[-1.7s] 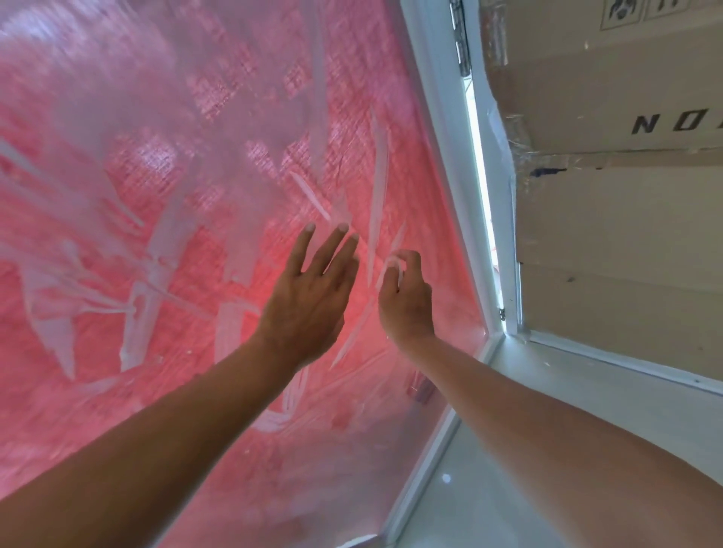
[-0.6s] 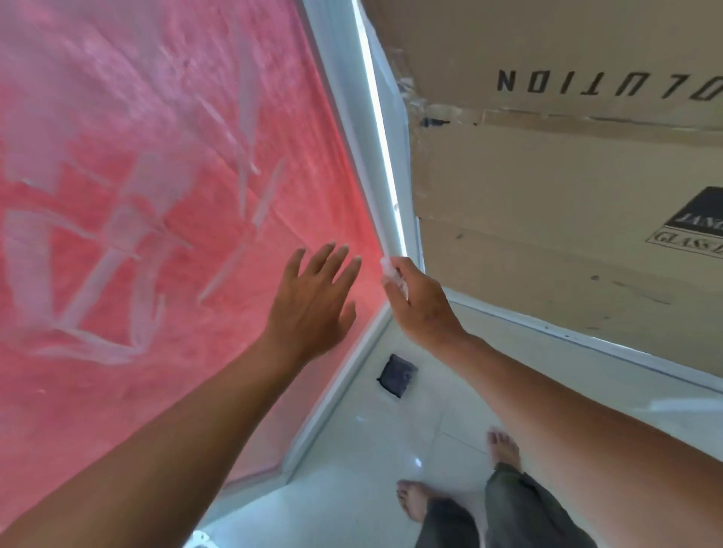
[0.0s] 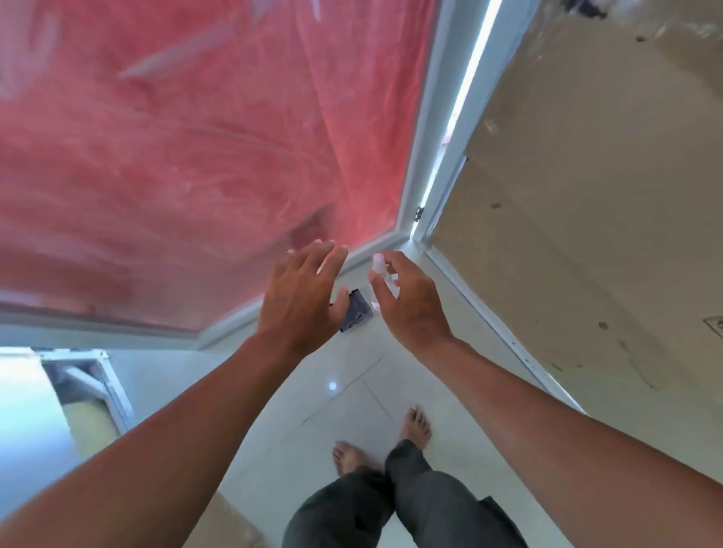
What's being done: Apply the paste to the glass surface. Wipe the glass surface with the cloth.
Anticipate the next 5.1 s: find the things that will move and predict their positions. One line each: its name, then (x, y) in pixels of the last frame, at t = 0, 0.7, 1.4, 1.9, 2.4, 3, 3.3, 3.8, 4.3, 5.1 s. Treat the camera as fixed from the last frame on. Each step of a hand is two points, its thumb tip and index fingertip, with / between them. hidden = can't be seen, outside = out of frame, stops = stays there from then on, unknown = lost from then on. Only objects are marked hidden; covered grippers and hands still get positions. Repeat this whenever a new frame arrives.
small translucent white paste bottle: (385, 275) (346, 309) (329, 324) (329, 326) (331, 327) (334, 328) hidden hidden hidden hidden
dark grey microfiber cloth: (356, 310) (356, 310) (356, 310) (356, 310) (346, 316) (347, 321) (350, 317) (355, 307) (339, 321) (224, 212)
left hand: (339, 292)/(339, 250) (332, 323)/(324, 302) (334, 325)/(328, 316) (331, 326)/(328, 320) (331, 327)/(329, 322) (339, 329)/(331, 312) (350, 312)/(343, 286) (348, 303)/(349, 298) (327, 359)/(325, 337) (198, 146)/(201, 150)
right hand: (375, 267)/(374, 261) (345, 307)/(344, 300) (330, 320)/(329, 315) (339, 328)/(344, 311) (351, 310)/(353, 312) (354, 309)/(355, 308) (355, 298)/(353, 296) (378, 294)/(373, 309) (357, 291)/(356, 264) (249, 70)/(219, 7)

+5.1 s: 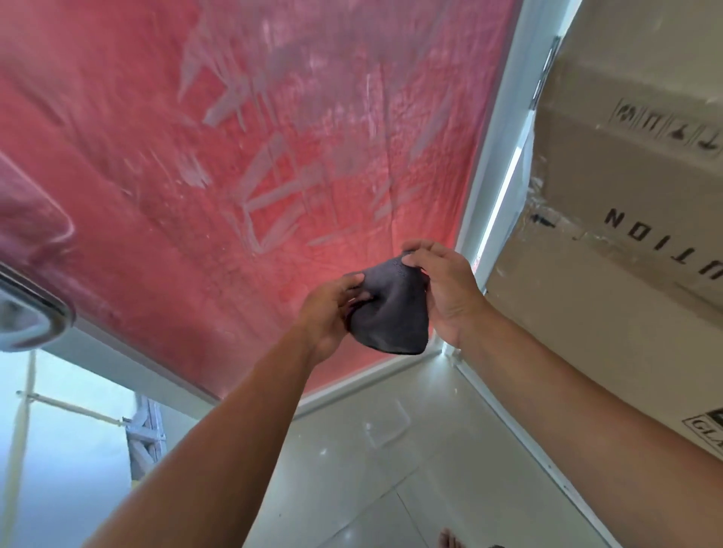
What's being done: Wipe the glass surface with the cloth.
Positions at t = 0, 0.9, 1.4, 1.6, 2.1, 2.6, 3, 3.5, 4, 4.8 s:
dark grey microfiber cloth: (391, 307) (334, 148) outside outside outside hidden hidden hidden hidden hidden
left hand: (362, 281)/(365, 283) (348, 71)/(332, 57) outside outside outside unknown
right hand: (400, 262)/(401, 250) (355, 120)/(377, 124) outside outside outside unknown

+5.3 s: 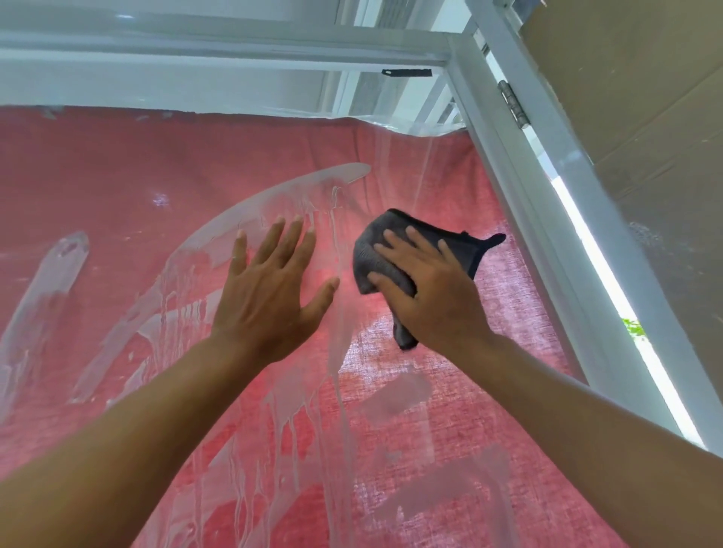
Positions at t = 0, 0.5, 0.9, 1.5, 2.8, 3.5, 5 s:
dark grey microfiber cloth: (415, 262) (411, 225) (403, 198) (390, 185) (370, 189) (370, 182) (362, 185)
left hand: (334, 272)/(309, 223) (290, 250)/(264, 200) (283, 232)/(258, 185) (273, 230)/(251, 183) (271, 227)/(250, 182) (265, 223)/(245, 180) (258, 231)/(238, 186)
right hand: (374, 274)/(379, 242) (377, 222)/(384, 200) (371, 185)/(385, 169) (354, 169)/(369, 151) (343, 228)/(341, 176) (329, 179)/(339, 152) (319, 178)/(323, 154)

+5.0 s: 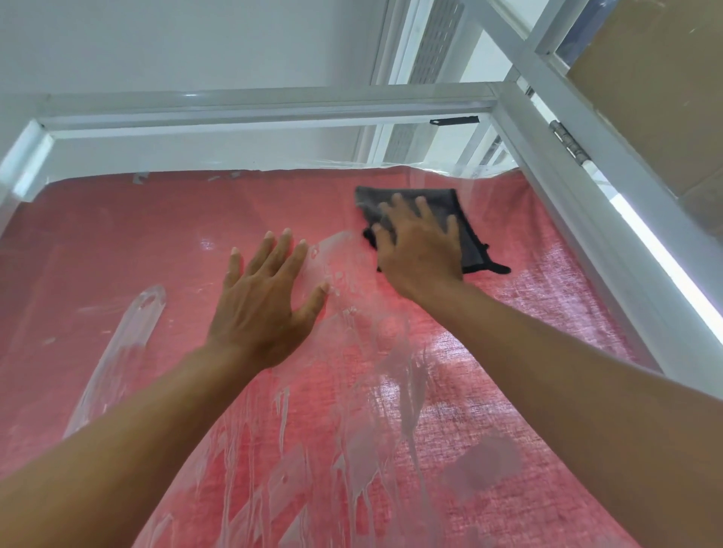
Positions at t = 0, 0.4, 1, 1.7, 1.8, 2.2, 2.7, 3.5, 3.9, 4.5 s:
dark grey microfiber cloth: (420, 229) (419, 233) (417, 246) (392, 240) (384, 248) (375, 251) (364, 252) (315, 259) (304, 269) (390, 260)
left hand: (323, 279)/(300, 236) (323, 280)/(300, 237) (322, 284)/(300, 237) (320, 286)/(301, 240) (319, 287)/(300, 240) (318, 286)/(298, 241) (263, 303)/(250, 248) (246, 312)/(240, 254) (232, 316)/(229, 259) (215, 325)/(210, 267)
right hand: (378, 224)/(380, 201) (374, 227)/(381, 202) (385, 254)/(375, 228) (353, 245)/(346, 223) (353, 264)/(339, 239) (343, 267)/(328, 245) (327, 259)/(317, 237) (278, 271)/(268, 247) (267, 284)/(255, 257) (349, 242)/(361, 221)

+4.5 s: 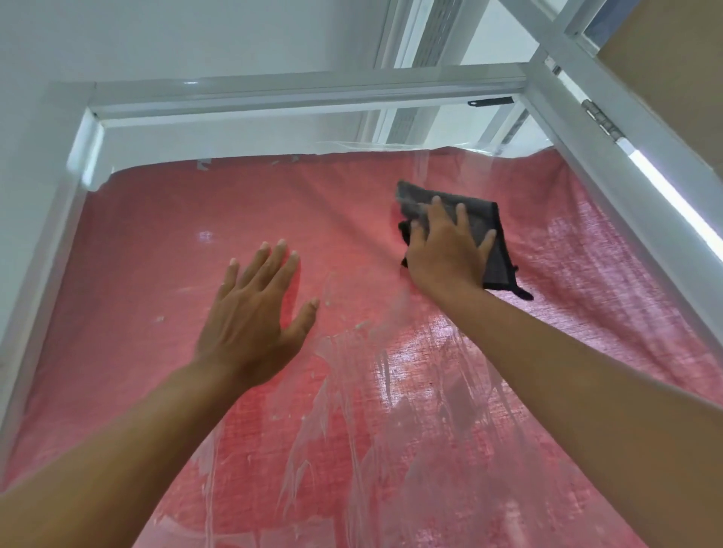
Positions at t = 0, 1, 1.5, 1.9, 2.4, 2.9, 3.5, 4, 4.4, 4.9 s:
dark grey microfiber cloth: (454, 235) (382, 250) (371, 256) (330, 261) (328, 281) (337, 270) (303, 270) (288, 286) (284, 261) (266, 271)
left hand: (314, 298)/(292, 247) (319, 298)/(292, 250) (312, 300)/(288, 252) (275, 313)/(255, 263) (247, 336)/(230, 278) (238, 338)/(217, 284) (193, 357)/(185, 300) (199, 369)/(189, 312) (189, 383)/(179, 324) (188, 391)/(176, 335)
right hand: (417, 219)/(422, 200) (348, 264)/(335, 242) (346, 277)/(325, 253) (302, 282)/(284, 255) (300, 303)/(283, 280) (301, 278)/(294, 256) (261, 264)/(265, 246) (238, 282)/(242, 262) (239, 252)/(247, 237) (220, 271)/(226, 255)

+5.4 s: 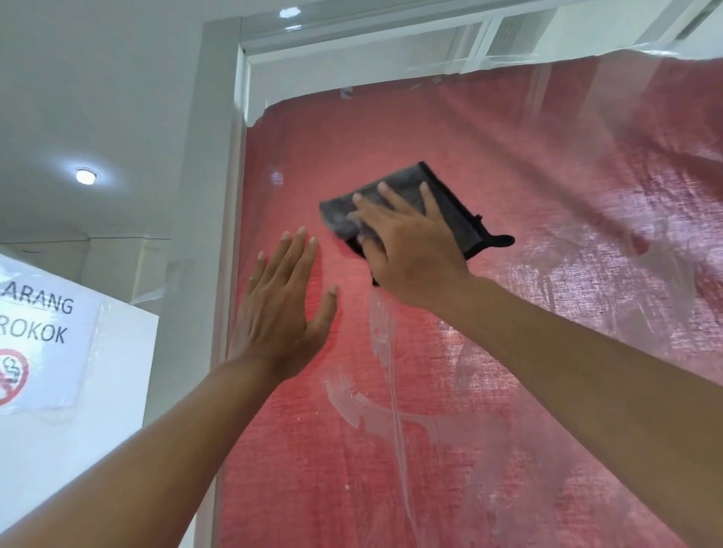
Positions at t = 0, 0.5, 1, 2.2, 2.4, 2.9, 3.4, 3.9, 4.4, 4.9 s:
dark grey microfiber cloth: (404, 219) (381, 239) (398, 235) (390, 296) (355, 288) (382, 324) (413, 300) (432, 273) (480, 283) (527, 280)
left hand: (330, 285)/(310, 237) (320, 298)/(302, 247) (350, 265)/(350, 226) (406, 300)/(399, 260) (377, 283)/(359, 247) (401, 332)/(400, 289) (435, 304)/(434, 262) (462, 260)/(441, 220) (512, 288)/(508, 245) (553, 287)/(554, 252)
right hand: (363, 230)/(352, 208) (340, 251)/(328, 235) (370, 236)/(349, 213) (480, 239)/(465, 202) (482, 244)/(467, 207) (480, 252)/(465, 218) (511, 259)/(499, 227) (570, 273)/(573, 222) (612, 263)/(607, 216) (679, 261)/(665, 217)

